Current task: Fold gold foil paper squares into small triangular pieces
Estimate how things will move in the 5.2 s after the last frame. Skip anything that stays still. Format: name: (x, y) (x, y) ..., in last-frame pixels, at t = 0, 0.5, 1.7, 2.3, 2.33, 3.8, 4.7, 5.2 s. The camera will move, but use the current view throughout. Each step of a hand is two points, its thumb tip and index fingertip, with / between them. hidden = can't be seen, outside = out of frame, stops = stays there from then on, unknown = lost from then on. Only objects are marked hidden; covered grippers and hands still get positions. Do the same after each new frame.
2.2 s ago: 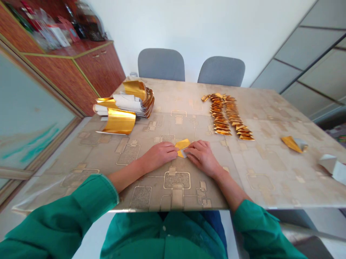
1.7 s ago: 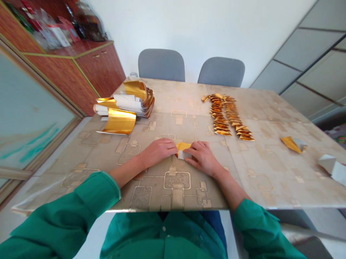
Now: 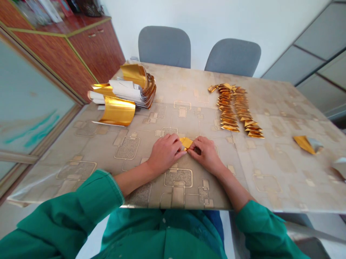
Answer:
left hand: (185, 151)/(178, 150) (183, 150)/(178, 150) (175, 157)/(188, 153) (175, 157)/(187, 153) (175, 157)/(187, 153) (179, 159)/(181, 155) (183, 148)/(183, 148) (180, 148)/(180, 148)
right hand: (189, 149)/(192, 152) (189, 149)/(192, 148) (193, 149)/(191, 150) (188, 148)/(191, 150) (188, 148)/(191, 150) (191, 148)/(191, 150) (189, 150)/(187, 147) (190, 151)/(185, 149)

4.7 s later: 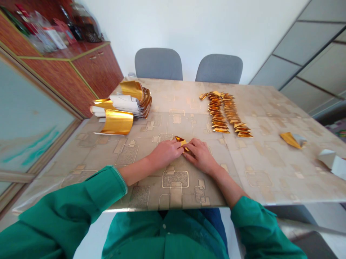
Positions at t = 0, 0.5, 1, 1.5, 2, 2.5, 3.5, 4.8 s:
small folded gold foil paper: (182, 143) (181, 146) (179, 149) (179, 148) (178, 148) (179, 148) (180, 148) (177, 152)
left hand: (179, 151)/(179, 152) (175, 151)/(176, 152) (171, 162)/(177, 159) (172, 162)/(178, 156) (171, 164)/(179, 159) (172, 163)/(180, 157) (172, 164)/(181, 158) (170, 158)/(172, 159)
right hand: (184, 153)/(183, 150) (185, 154)/(181, 153) (181, 155)/(182, 155) (181, 152)/(185, 155) (180, 152)/(185, 155) (181, 152)/(185, 155) (184, 151)/(187, 149) (181, 158)/(179, 159)

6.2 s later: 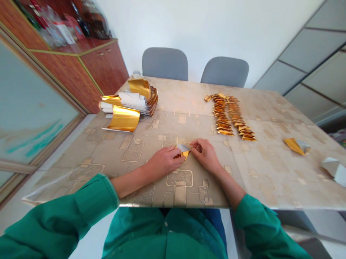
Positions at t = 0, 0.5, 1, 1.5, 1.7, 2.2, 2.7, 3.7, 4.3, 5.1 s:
left hand: (182, 162)/(183, 159) (174, 158)/(176, 158) (173, 154)/(174, 154) (171, 154)/(173, 154) (171, 153)/(171, 154) (167, 158)/(174, 157) (165, 159)/(173, 156) (172, 154)/(173, 154) (172, 150)/(174, 148) (174, 151)/(179, 150)
right hand: (194, 149)/(190, 147) (188, 155)/(183, 154) (185, 158)/(182, 154) (185, 154)/(184, 155) (185, 153)/(186, 156) (182, 157)/(186, 157) (175, 156)/(184, 154) (187, 157)/(185, 155) (185, 149)/(185, 152) (186, 147)/(186, 149)

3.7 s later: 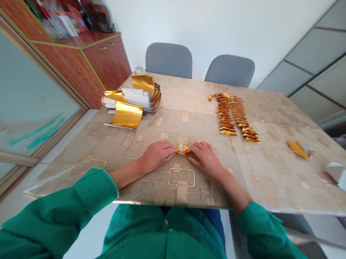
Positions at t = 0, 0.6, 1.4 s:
left hand: (175, 153)/(176, 153) (175, 149)/(176, 147) (177, 150)/(182, 149)
right hand: (189, 156)/(188, 155) (188, 148)/(188, 151) (189, 146)/(189, 149)

